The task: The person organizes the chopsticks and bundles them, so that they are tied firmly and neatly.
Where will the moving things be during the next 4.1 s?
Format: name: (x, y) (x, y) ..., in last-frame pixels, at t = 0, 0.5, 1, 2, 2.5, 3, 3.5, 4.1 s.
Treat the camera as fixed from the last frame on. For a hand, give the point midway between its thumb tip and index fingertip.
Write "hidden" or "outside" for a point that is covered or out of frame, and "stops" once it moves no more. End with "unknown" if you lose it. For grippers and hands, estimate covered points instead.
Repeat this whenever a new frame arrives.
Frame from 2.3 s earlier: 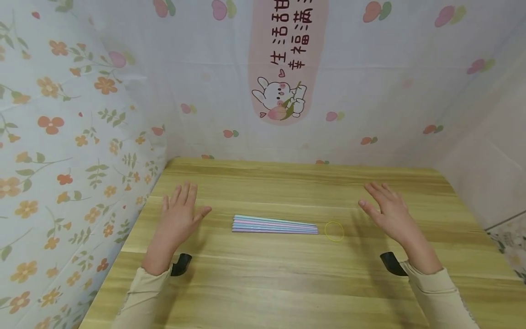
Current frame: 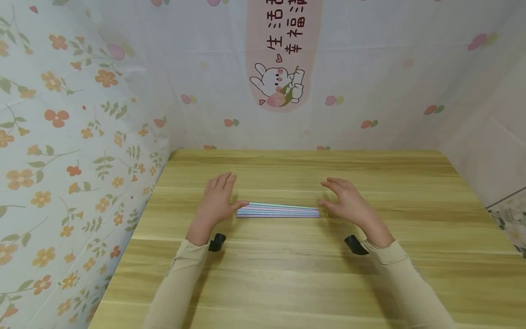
left hand: (244, 189) (248, 190) (258, 193) (255, 206) stops
right hand: (325, 194) (319, 195) (310, 199) (309, 209) stops

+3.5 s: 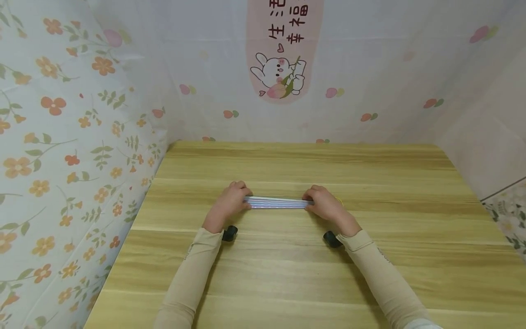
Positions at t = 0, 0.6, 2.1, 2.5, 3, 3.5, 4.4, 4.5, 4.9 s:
bunch of pastel chopsticks: (278, 203) (278, 203) (278, 204) (278, 204) (278, 205) (278, 198) (278, 193) stops
left hand: (254, 203) (255, 202) (254, 205) (254, 207) (255, 208) (255, 202) (255, 196) (255, 196) (256, 191)
right hand: (308, 205) (308, 205) (308, 206) (308, 206) (308, 206) (309, 203) (310, 198) (310, 197) (315, 194)

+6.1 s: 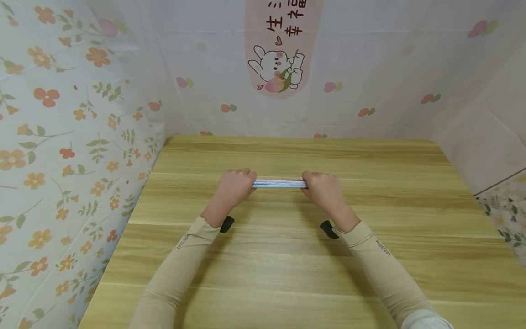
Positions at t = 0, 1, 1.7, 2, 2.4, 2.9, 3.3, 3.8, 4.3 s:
right hand: (308, 184) (308, 186) (311, 184) (314, 184) (314, 184) (322, 183) (329, 172) (319, 160) (318, 160)

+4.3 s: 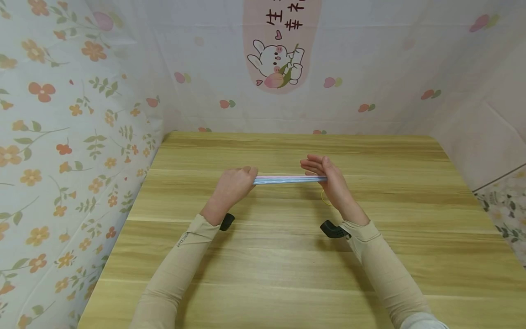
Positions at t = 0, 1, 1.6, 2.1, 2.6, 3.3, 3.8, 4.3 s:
left hand: (255, 181) (257, 181) (256, 180) (251, 170) (253, 168) (256, 171) (258, 172) (258, 168)
right hand: (318, 157) (316, 159) (315, 158) (317, 156) (318, 157) (316, 158) (336, 163) (342, 197)

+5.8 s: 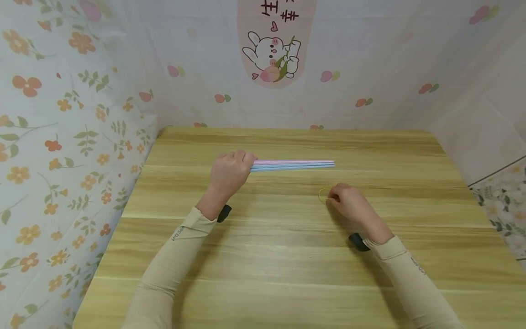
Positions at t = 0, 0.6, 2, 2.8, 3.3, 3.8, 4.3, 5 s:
yellow rubber band: (327, 193) (325, 186) (330, 174) (319, 173) (314, 175) (314, 175) (315, 178) (309, 179)
right hand: (333, 199) (334, 185) (340, 164) (329, 171) (321, 180) (317, 191) (319, 185) (304, 188)

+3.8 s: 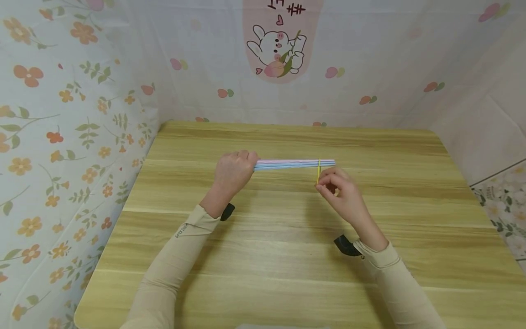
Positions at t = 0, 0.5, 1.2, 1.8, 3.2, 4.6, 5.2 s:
right hand: (320, 188) (322, 182) (307, 185) (323, 175) (340, 167) (323, 172) (332, 171)

